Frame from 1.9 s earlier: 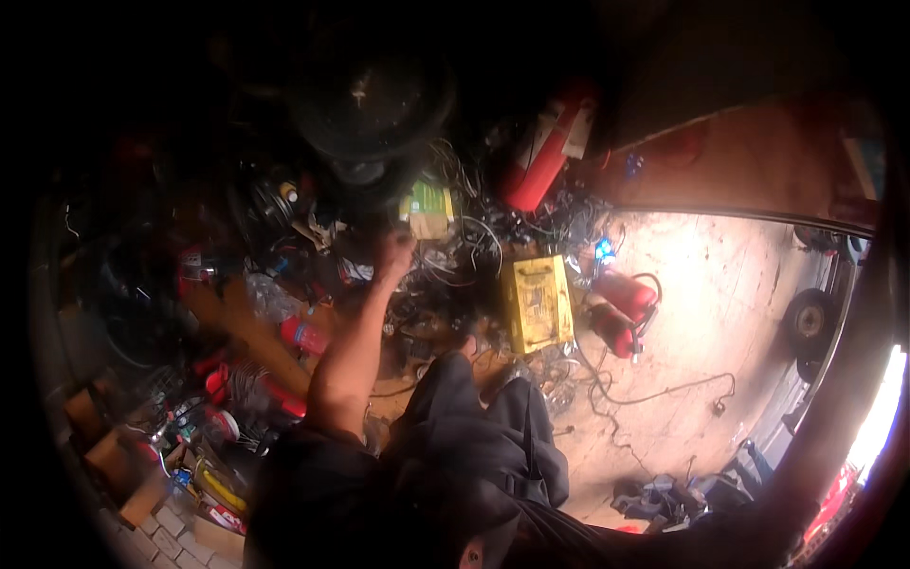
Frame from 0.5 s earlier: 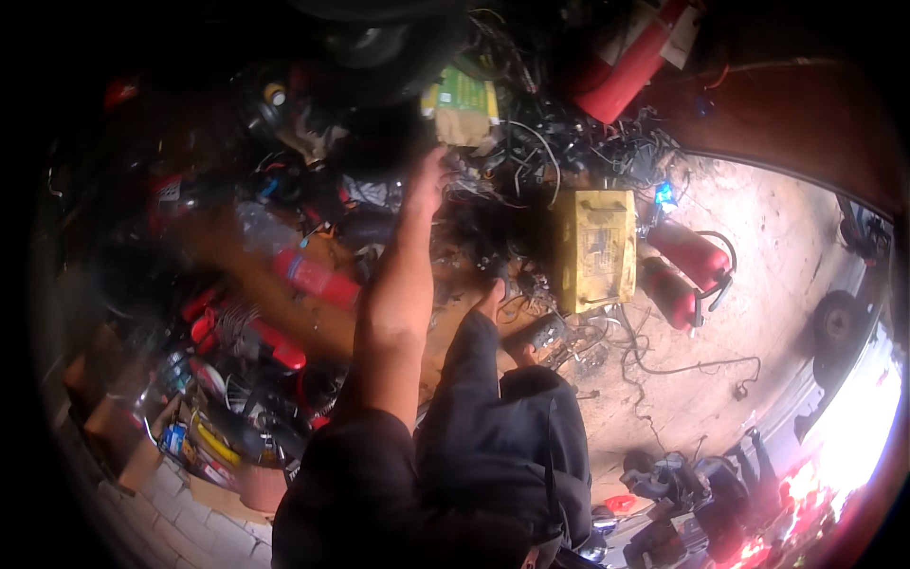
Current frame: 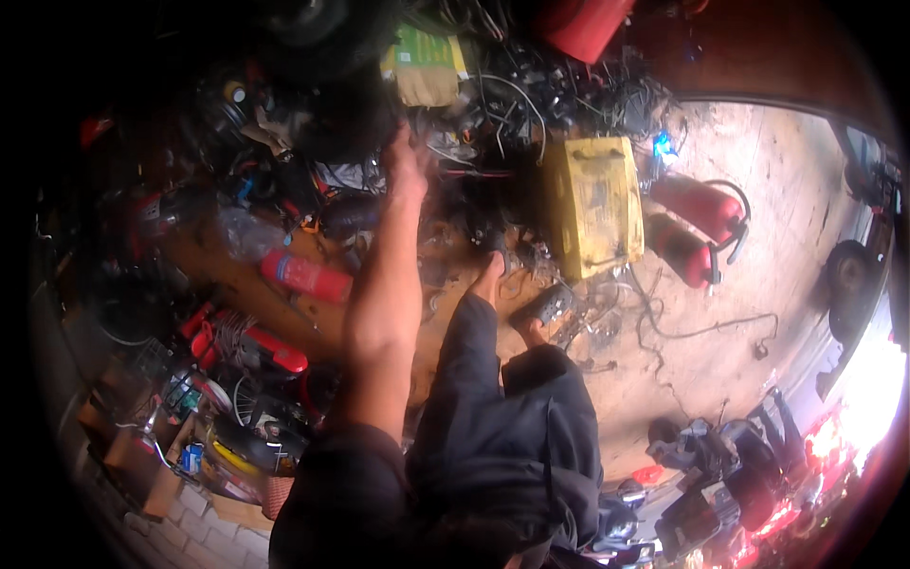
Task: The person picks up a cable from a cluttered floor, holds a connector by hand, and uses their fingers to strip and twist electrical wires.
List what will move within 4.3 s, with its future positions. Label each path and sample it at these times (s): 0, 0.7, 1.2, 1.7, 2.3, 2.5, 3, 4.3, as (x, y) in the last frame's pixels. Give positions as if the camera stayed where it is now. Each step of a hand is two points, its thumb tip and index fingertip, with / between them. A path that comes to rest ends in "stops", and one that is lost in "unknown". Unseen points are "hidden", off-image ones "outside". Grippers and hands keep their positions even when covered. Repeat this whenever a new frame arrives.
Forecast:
short black cable with red and black wire ends: (455, 172) (454, 228) (396, 237) (461, 184) (461, 184) (461, 184) (388, 207) (399, 269)
left hand: (402, 117)/(410, 135) (477, 263)/(468, 248) (359, 206)/(371, 203) (409, 124)/(411, 129) (396, 102)/(400, 122) (396, 104)/(399, 126) (386, 212)/(389, 213) (418, 262)/(423, 251)
right hand: (727, 187)/(739, 146) (566, 322)/(576, 297) (569, 312)/(571, 293) (595, 349)/(599, 339) (584, 354)/(584, 343) (584, 354)/(586, 342) (567, 345)/(570, 335) (544, 354)/(542, 341)

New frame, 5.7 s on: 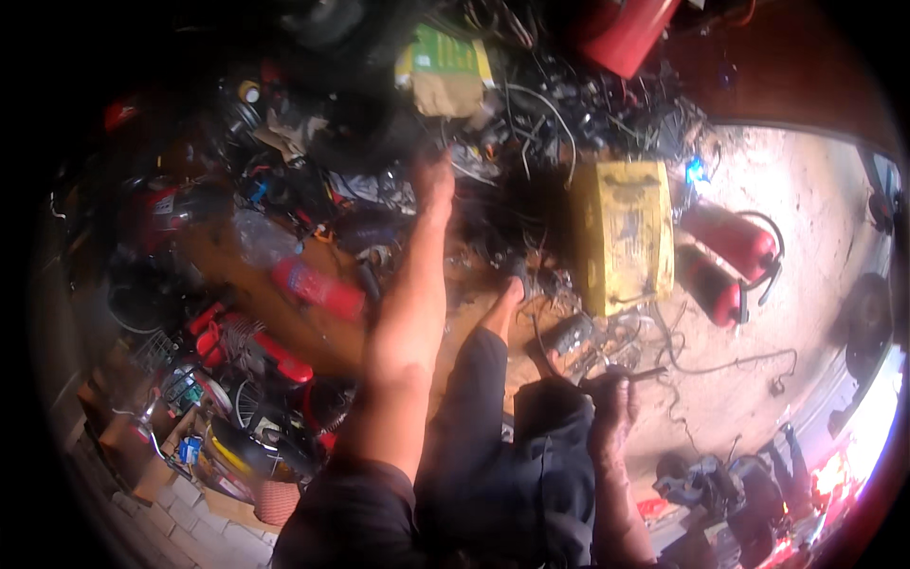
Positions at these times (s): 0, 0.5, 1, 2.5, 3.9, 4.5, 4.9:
short black cable with red and black wire ends: (583, 384) (558, 379) (542, 404) (517, 223) (430, 212) (529, 361) (604, 436)
dark cylindrical tool: (434, 154) (501, 206) hidden hidden hidden hidden hidden
left hand: (453, 145)/(438, 138) (481, 220)/(477, 229) (432, 164)/(432, 162) (458, 262)/(470, 262) (394, 70)/(394, 83) (517, 511)/(531, 495) (384, 494)/(408, 479)
right hand: (624, 376)/(609, 368) (599, 388)/(589, 374) (568, 416)/(560, 407) (492, 221)/(493, 222) (424, 225)/(426, 226) (476, 405)/(476, 378) (583, 421)/(582, 388)

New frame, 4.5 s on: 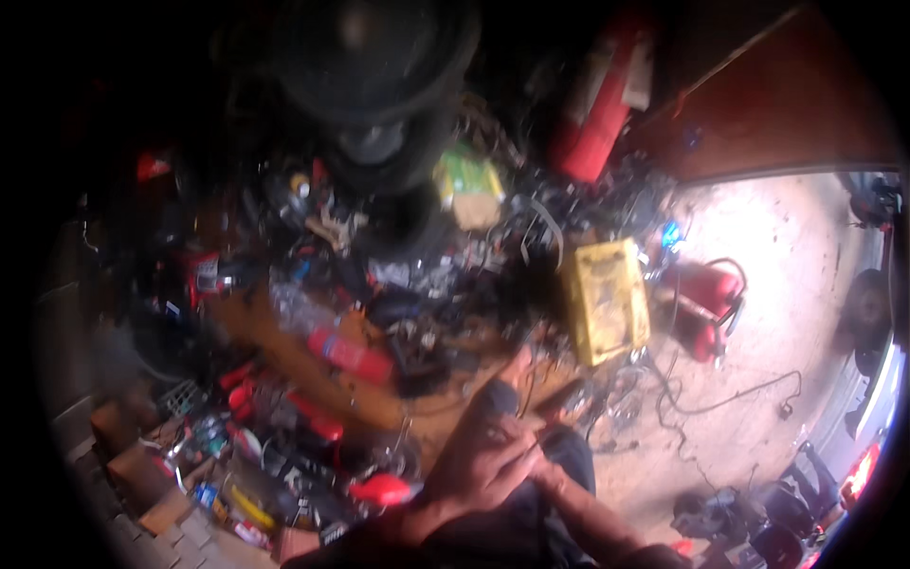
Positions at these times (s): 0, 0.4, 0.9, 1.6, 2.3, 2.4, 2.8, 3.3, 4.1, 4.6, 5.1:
short black cable with red and black wire ends: (526, 401) (568, 412) (558, 427) (542, 410) (553, 427) (571, 436) (594, 453) (609, 468) (589, 469) (583, 456) (556, 433)
long black cable with red lead: hidden hidden (498, 394) (493, 364) (441, 426) (427, 448) (392, 461) (426, 477) (488, 459) (475, 428) (524, 433)
left hand: (517, 467)/(524, 457) (437, 461)/(452, 451) (497, 444)/(497, 430) (509, 419)/(516, 401) (429, 479)/(444, 480) (410, 501)/(425, 500) (388, 503)/(396, 497) (415, 509)/(427, 518) (482, 497)/(494, 495) (468, 468)/(478, 465) (513, 471)/(519, 446)
right hand: (490, 434)/(489, 416) (561, 427)/(559, 408) (542, 451)/(537, 428) (522, 438)/(524, 433) (562, 447)/(563, 437) (578, 446)/(582, 434) (612, 458)/(614, 447) (617, 474)/(615, 460) (593, 479)/(586, 460) (585, 484)/(578, 446) (563, 473)/(552, 450)

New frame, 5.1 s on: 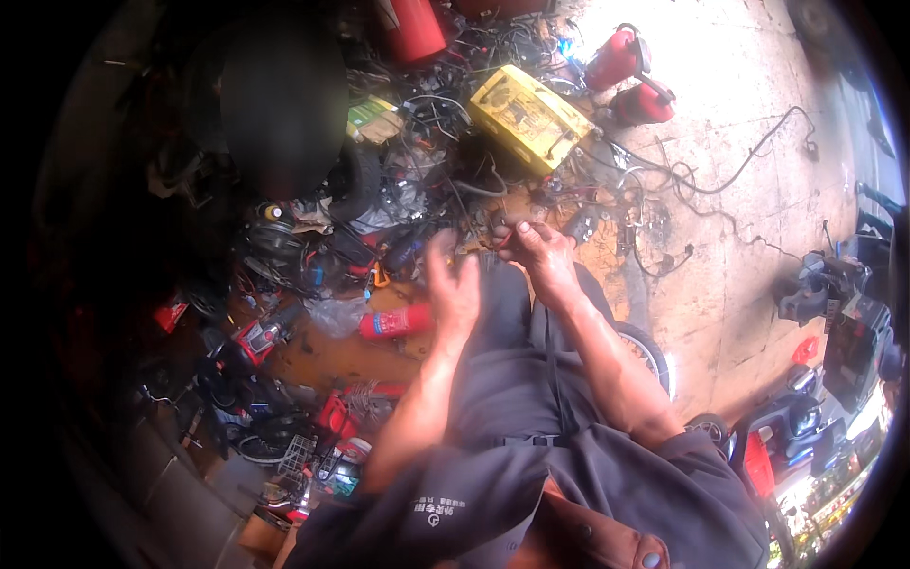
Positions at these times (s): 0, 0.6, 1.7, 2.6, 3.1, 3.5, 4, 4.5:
short black cable with red and black wire ends: (491, 192) (499, 183) (509, 193) (514, 193) (516, 193) (507, 190) (497, 207) (490, 215)
long black cable with red lead: (462, 206) (444, 216) (465, 207) (474, 209) (475, 206) (470, 200) stops
left hand: (481, 247)/(466, 220) (519, 224)/(523, 226) (538, 231)/(546, 227) (546, 237)/(550, 229) (545, 236)/(547, 227) (537, 232)/(541, 230) stops
right hand: (522, 221)/(511, 216) (537, 220)/(530, 212) (550, 238)/(551, 222) (562, 228)/(559, 238) (558, 235)/(556, 237) (559, 243)/(559, 222) (548, 231)/(544, 244) (555, 248)/(543, 228)

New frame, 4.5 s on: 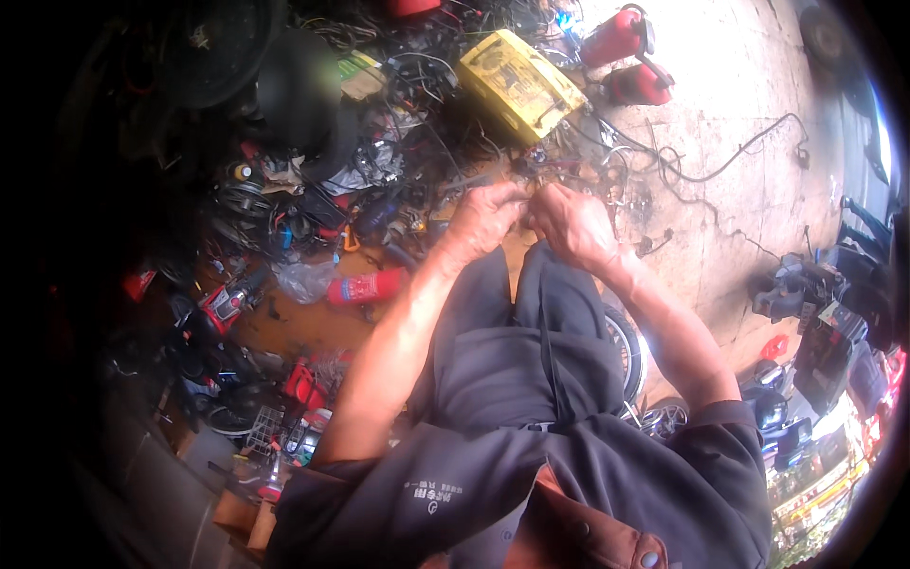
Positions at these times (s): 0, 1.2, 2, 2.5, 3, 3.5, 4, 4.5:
short black cable with red and black wire ends: (476, 179) (482, 164) (500, 163) (527, 193) (497, 210) (418, 299) (351, 357) (331, 339)
long black cable with red lead: (451, 159) (442, 167) (388, 142) (463, 132) (427, 188) (250, 423) outside (320, 467)
left hand: (526, 202)/(528, 199) (513, 199)/(514, 198) (413, 156)/(398, 150) (438, 59)/(447, 67) (413, 245)/(453, 261) (255, 518)/(240, 513) outside (218, 533)/(225, 537)
right hand: (544, 220)/(533, 198) (520, 206)/(521, 212) (544, 208)/(540, 200) (561, 264)/(559, 261) (543, 235)/(538, 236) (522, 184)/(509, 175) (460, 214)/(427, 224) (401, 207)/(377, 235)

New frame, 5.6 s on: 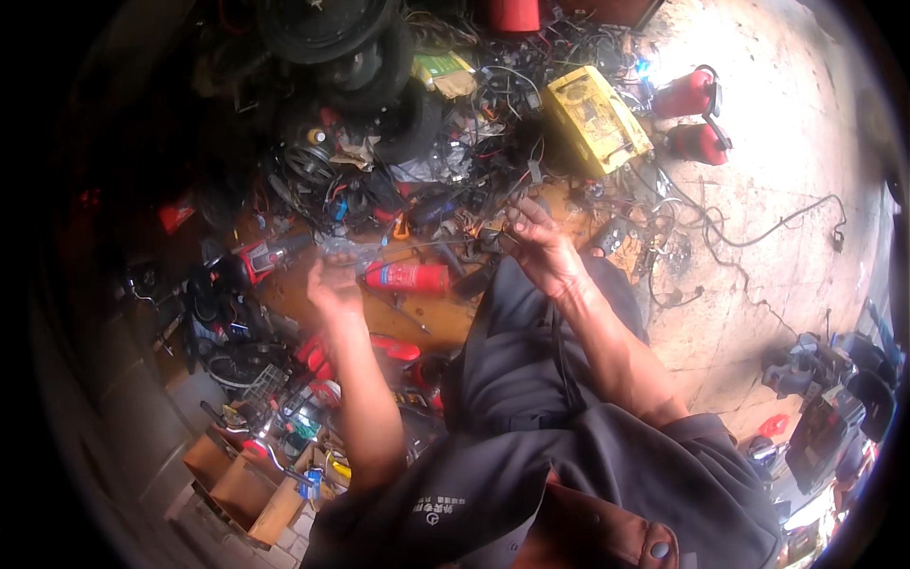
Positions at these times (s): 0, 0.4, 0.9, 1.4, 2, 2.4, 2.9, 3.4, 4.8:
short black cable with red and black wire ends: (515, 192) (505, 189) (511, 192) (524, 192) (533, 195) (530, 204) (556, 175) (539, 226) (551, 255)
long black cable with red lead: (412, 245) (434, 242) (469, 241) (485, 246) (499, 258) (499, 268) (480, 240) (510, 233) (517, 287)
left hand: (315, 257)/(321, 243) (377, 242)/(380, 241) (492, 233)/(497, 224) (504, 240)/(508, 232) (512, 247)/(510, 257) (507, 259)/(506, 267) (486, 253)/(489, 250) (545, 204)/(542, 208) (514, 318)/(516, 315)
right hand: (524, 219)/(516, 198) (524, 223)/(512, 198) (518, 217)/(517, 204) (553, 200)/(533, 201) (552, 182)/(543, 187) (543, 182)/(534, 185) (583, 173)/(572, 171) (551, 218)/(549, 217) (580, 191)/(580, 192)

